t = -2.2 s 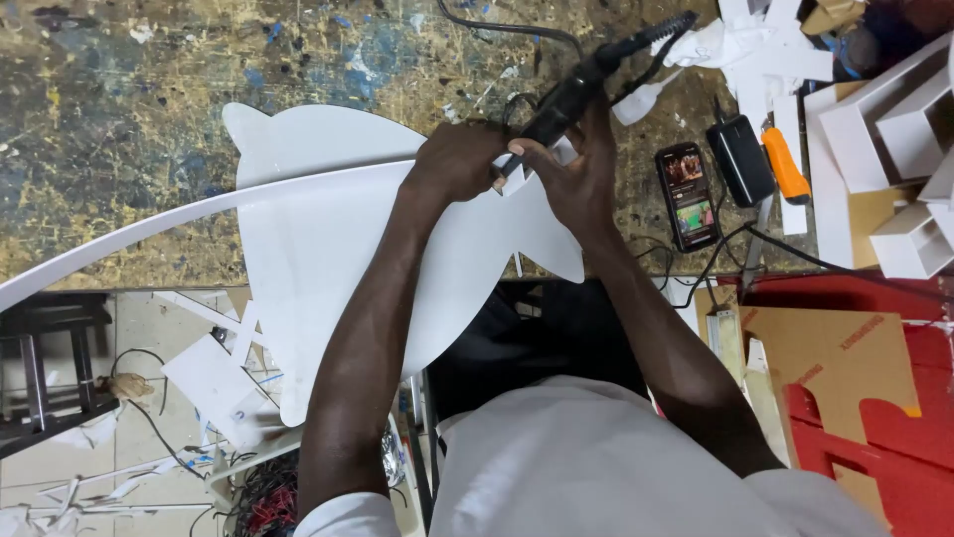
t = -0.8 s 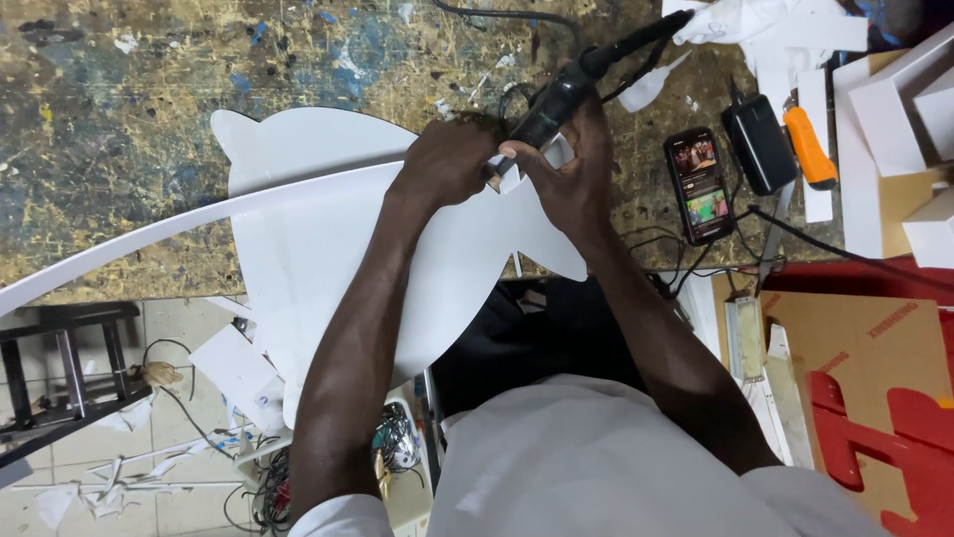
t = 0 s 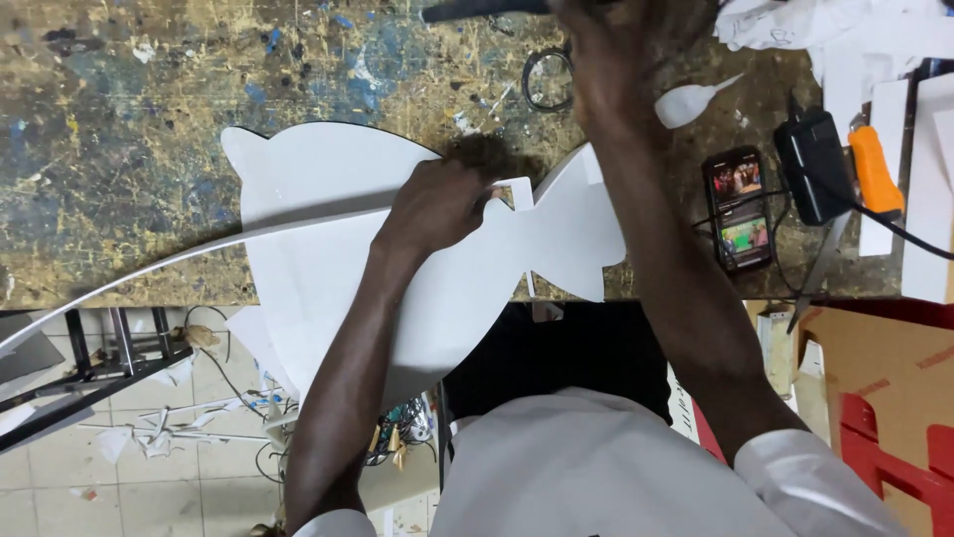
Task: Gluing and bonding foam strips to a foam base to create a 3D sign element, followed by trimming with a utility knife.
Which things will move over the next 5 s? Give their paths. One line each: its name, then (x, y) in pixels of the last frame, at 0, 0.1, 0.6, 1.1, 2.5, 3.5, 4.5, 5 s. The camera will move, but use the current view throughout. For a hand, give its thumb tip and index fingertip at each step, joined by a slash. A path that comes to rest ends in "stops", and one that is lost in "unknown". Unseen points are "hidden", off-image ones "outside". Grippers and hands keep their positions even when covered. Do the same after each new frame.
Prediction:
black hair straightener: (544, 4) (543, 11) (609, 39) stops
white shaped foam base: (373, 257) (373, 257) (386, 249) (400, 175) (391, 160) stops
long white foam strip: (253, 233) (254, 235) (272, 242) (296, 256) (421, 290) (535, 250) (437, 312) (450, 318)
left hand: (476, 202)/(487, 194) (471, 206)/(482, 197) (484, 218)/(482, 227) (503, 233)/(504, 227) (507, 251)/(517, 222) (523, 280)/(525, 224) (533, 233)/(524, 222) (530, 242)/(521, 214)
right hand: outside (545, 1)/outside (564, 208)/(565, 193) (571, 251)/(575, 234) (545, 264)/(564, 222) (545, 266)/(561, 236) stops

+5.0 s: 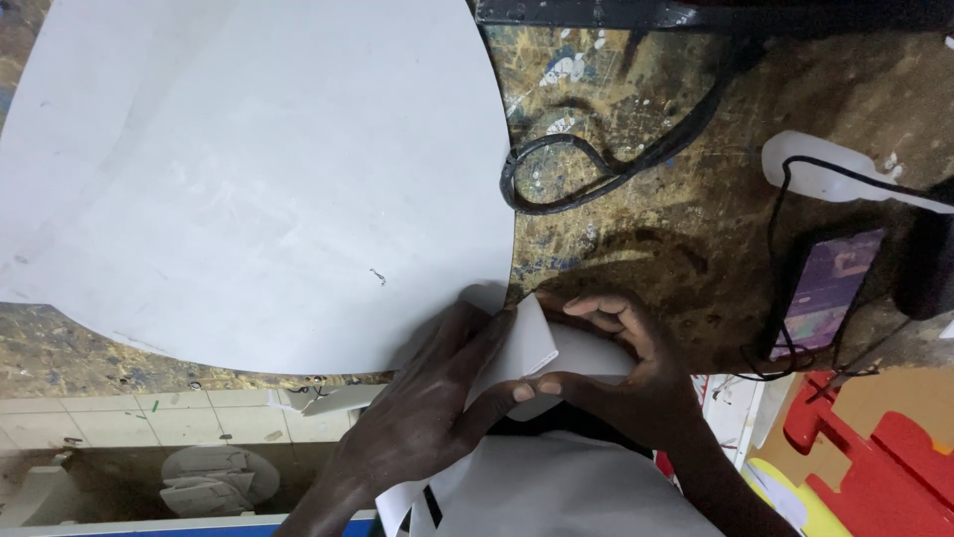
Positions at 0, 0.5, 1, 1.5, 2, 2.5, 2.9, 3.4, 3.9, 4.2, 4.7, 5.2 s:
white shaped foam base: (306, 206) (306, 206) (306, 206) (306, 206) (306, 206) (306, 206) (306, 206) (306, 206) (356, 227) (366, 239) (358, 237) (349, 240)
long white foam strip: (396, 504) (406, 501) (405, 498) (400, 498) (400, 505) (385, 527) (390, 516) (386, 518) (421, 498) (484, 461) (457, 431) (433, 418)
small white glue bottle: (821, 167) (821, 167) (821, 167) (821, 167) (821, 167) (821, 167) (821, 167) (806, 169) (717, 320) (785, 219) (700, 424) (608, 380)
left hand: (519, 389)/(514, 304) (522, 388)/(516, 301) (523, 384)/(520, 291) (526, 382)/(523, 311) (520, 384)/(507, 296) (524, 377)/(533, 306) (518, 369)/(523, 305) (532, 394)/(516, 316) (579, 338)/(564, 289) (607, 277)/(578, 292) (595, 252)/(585, 222) (590, 247)/(581, 202)
right hand: (547, 380)/(572, 313) (544, 382)/(581, 315) (539, 387)/(579, 310) (540, 387)/(580, 304) (536, 381)/(558, 300) (549, 370)/(547, 297) (557, 372)/(545, 323) (741, 194)/(824, 176) (705, 378)/(721, 291) (772, 291)/(822, 179) (689, 430)/(754, 417) (601, 372)/(613, 398)

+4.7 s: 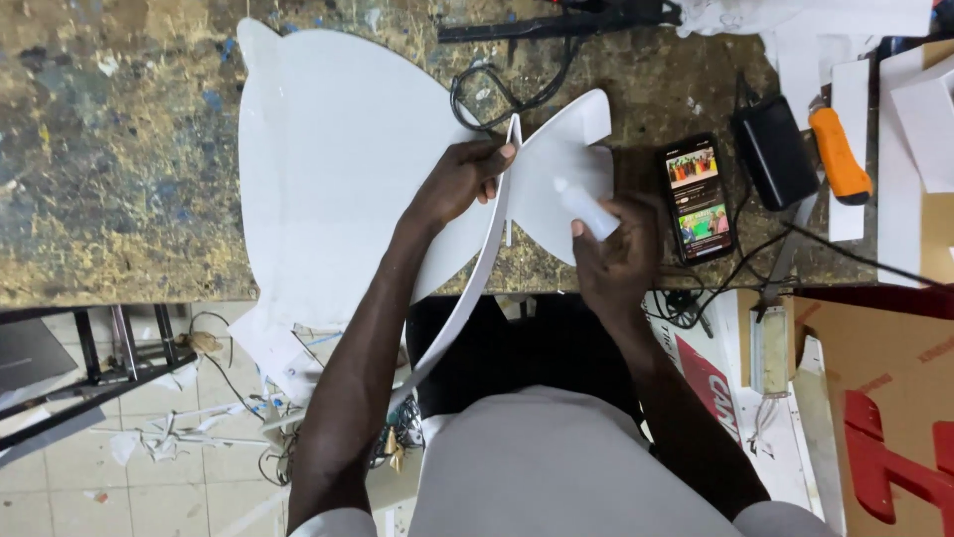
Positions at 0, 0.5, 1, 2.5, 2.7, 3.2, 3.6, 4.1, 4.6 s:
long white foam strip: (447, 336) (428, 329) (420, 332) (326, 349) (324, 348) (320, 348) (321, 366) (332, 373) (356, 390)
small white glue bottle: (587, 210) (529, 206) (517, 193) (506, 190) (496, 181) (502, 186) (512, 198) (573, 215) (650, 91)
left hand: (516, 151)/(517, 157) (513, 151)/(512, 147) (511, 149)/(513, 140) (474, 221)/(480, 170) (468, 214)/(477, 172) (471, 216)/(477, 170) (473, 222)/(479, 172) (484, 229)/(486, 172) (508, 235)/(498, 175)
right hand: (583, 218)/(612, 187) (529, 213)/(529, 204) (517, 204)/(518, 201) (505, 188)/(497, 188) (497, 176)/(490, 180) (500, 179)/(494, 183) (510, 197)/(506, 196) (551, 217)/(583, 221) (619, 98)/(652, 77)

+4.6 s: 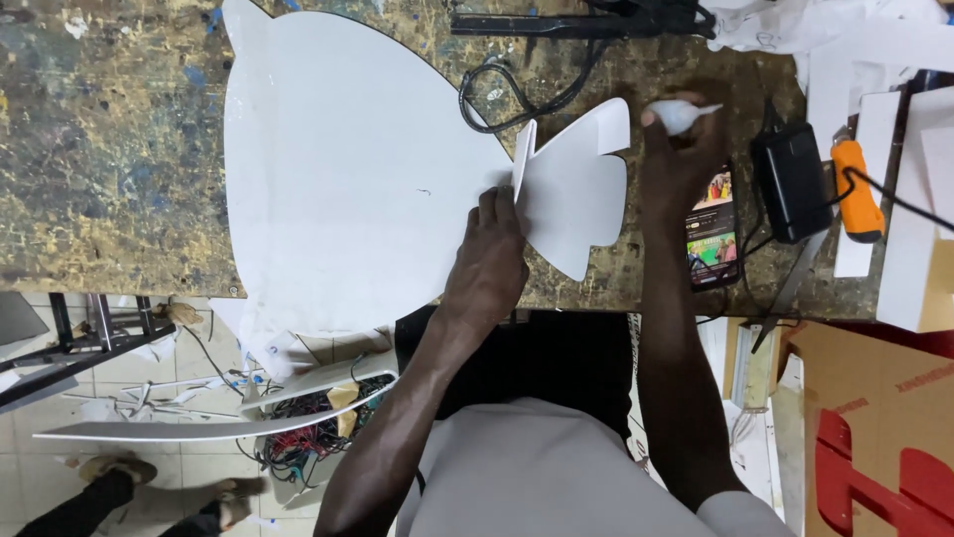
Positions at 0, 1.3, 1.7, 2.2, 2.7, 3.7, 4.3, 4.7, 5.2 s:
long white foam strip: (343, 407) (338, 331) (399, 316) (398, 312) (407, 301) (390, 387) (517, 220) stops
left hand: (513, 252)/(507, 189) (478, 268)/(491, 226) (494, 264)/(500, 220) (494, 256)/(499, 219) (499, 262)/(506, 217) (495, 249)/(505, 211) (489, 248)/(510, 206) (492, 249)/(510, 205) (493, 250)/(503, 208)
right hand: (643, 118)/(681, 100) (533, 247)/(537, 215) (535, 249)/(533, 213) (536, 252)/(534, 215) (535, 254)/(535, 217) (527, 227)/(529, 186) (539, 203)/(523, 194) (537, 203)/(526, 201) (543, 198)/(523, 205)

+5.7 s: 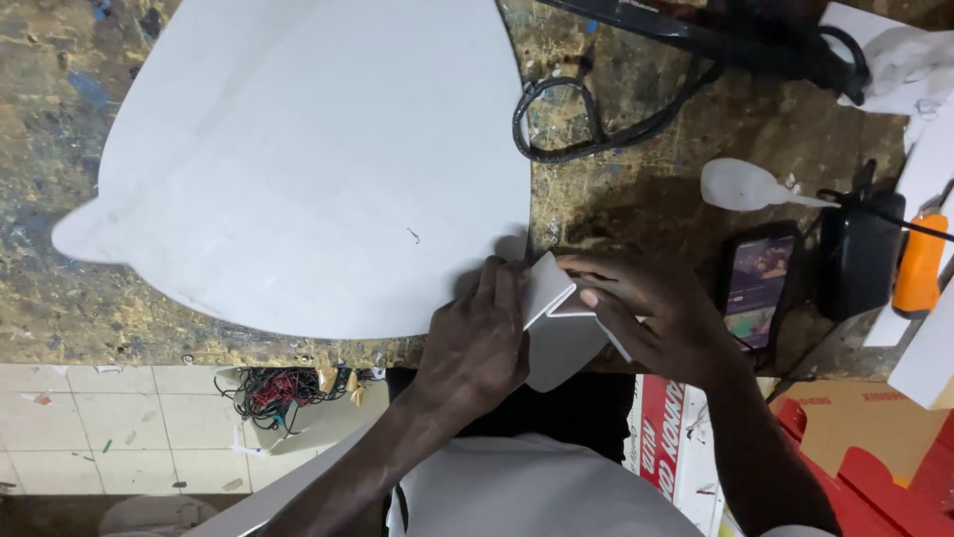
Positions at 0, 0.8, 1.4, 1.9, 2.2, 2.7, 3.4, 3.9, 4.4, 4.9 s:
long white foam strip: (276, 498) (220, 470) (217, 533) outside outside (546, 288) (536, 288) (545, 288) (536, 307) outside
left hand: (518, 324)/(515, 257) (520, 319)/(513, 264) (516, 309)/(514, 262) (508, 322)/(530, 274) (509, 329)/(539, 284) (502, 315)/(528, 267) (504, 313)/(522, 264) (504, 315)/(518, 271) (507, 331)/(533, 271) (356, 396)/(392, 347)
right hand: (592, 301)/(562, 270) (562, 282)/(534, 242) (547, 276)/(527, 227) (564, 294)/(544, 268) (564, 288)/(542, 258) (574, 275)/(552, 251) (566, 285)/(564, 257) (570, 280)/(563, 273) (551, 310)/(532, 265) (551, 303)/(540, 305)

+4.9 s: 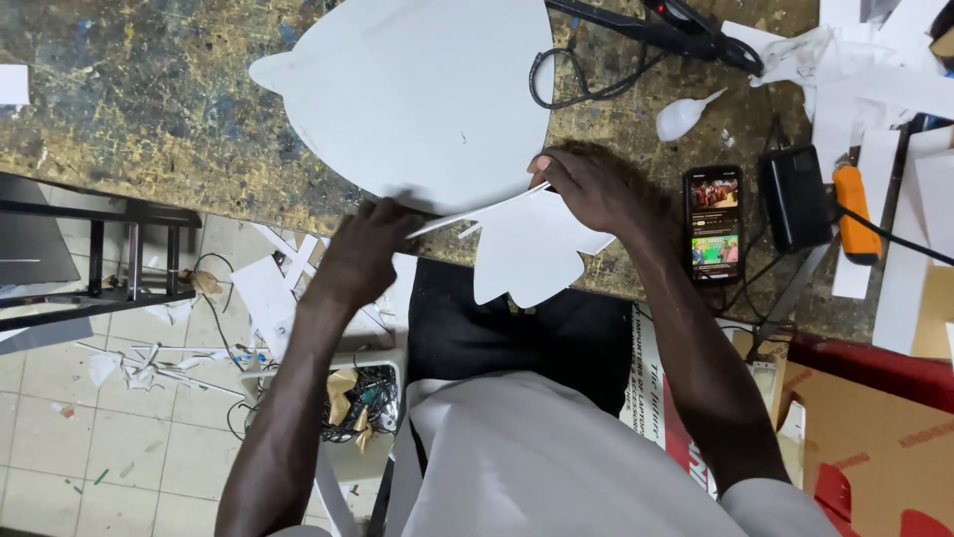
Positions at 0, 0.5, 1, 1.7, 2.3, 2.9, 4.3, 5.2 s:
black hair straightener: (659, 33) (659, 33) (659, 33) (659, 33) (659, 33) (659, 33) (768, 45) (688, 52)
long white foam strip: (328, 485) (232, 260) (260, 230) (264, 221) (275, 223) (295, 213) (265, 224) (266, 224)
left hand: (391, 263)/(424, 229) (377, 211)/(413, 195) (483, 215)/(487, 204) (523, 199)/(517, 197) (482, 216)/(519, 187) (493, 213)/(522, 194) (506, 216)/(526, 183) (502, 209)/(514, 196)
right hand: (543, 156)/(538, 185) (543, 155)/(532, 164) (543, 167)/(526, 172) (540, 169)/(527, 179) (527, 246)/(514, 225) (644, 197)/(655, 179) (821, 6)/(827, 4) (638, 119)/(683, 44)

